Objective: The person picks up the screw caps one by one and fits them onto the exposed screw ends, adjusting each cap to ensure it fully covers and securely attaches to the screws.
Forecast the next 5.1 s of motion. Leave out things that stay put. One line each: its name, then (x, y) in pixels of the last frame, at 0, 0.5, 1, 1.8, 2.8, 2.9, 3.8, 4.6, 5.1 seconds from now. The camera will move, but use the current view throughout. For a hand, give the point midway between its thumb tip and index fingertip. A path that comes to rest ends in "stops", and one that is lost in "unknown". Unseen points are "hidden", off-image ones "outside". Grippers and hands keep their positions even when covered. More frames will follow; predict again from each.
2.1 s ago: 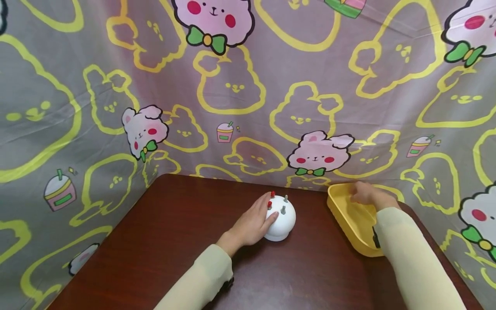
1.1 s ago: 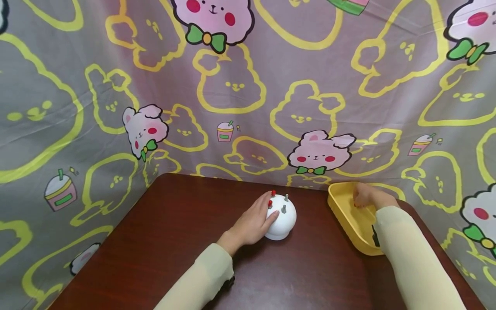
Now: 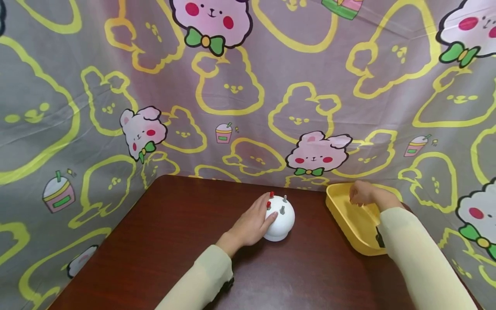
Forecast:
small red screw cap: hidden (348, 191) (343, 187) (327, 182) (305, 188) (303, 188) (289, 190) (286, 195) (286, 196)
right hand: (353, 203) (349, 195) (342, 192) (324, 188) (302, 193) (300, 193) (286, 197) (283, 200) (283, 201)

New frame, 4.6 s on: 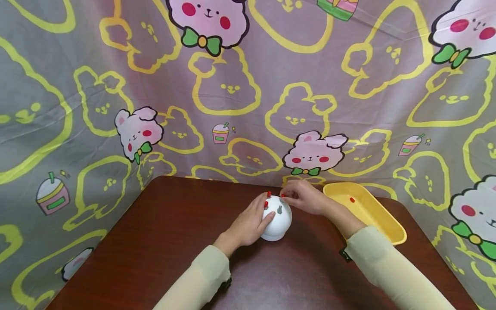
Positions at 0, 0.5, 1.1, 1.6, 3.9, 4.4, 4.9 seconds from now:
right hand: (280, 200) (280, 201) (296, 199) (311, 193) (352, 195) (353, 198) (352, 206)

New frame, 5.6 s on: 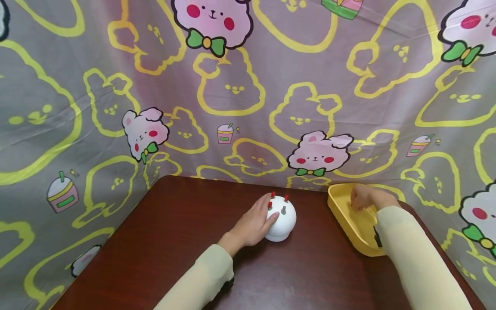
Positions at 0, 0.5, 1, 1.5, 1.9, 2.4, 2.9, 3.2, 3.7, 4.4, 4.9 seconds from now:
small red screw cap: hidden (346, 195) (344, 192) (342, 191) (340, 188) (331, 184) (323, 184) (313, 187) (303, 192) (287, 201) (284, 204)
right hand: (358, 207) (346, 198) (343, 194) (341, 192) (339, 191) (331, 187) (321, 189) (312, 192) (301, 197) (286, 205) (282, 207)

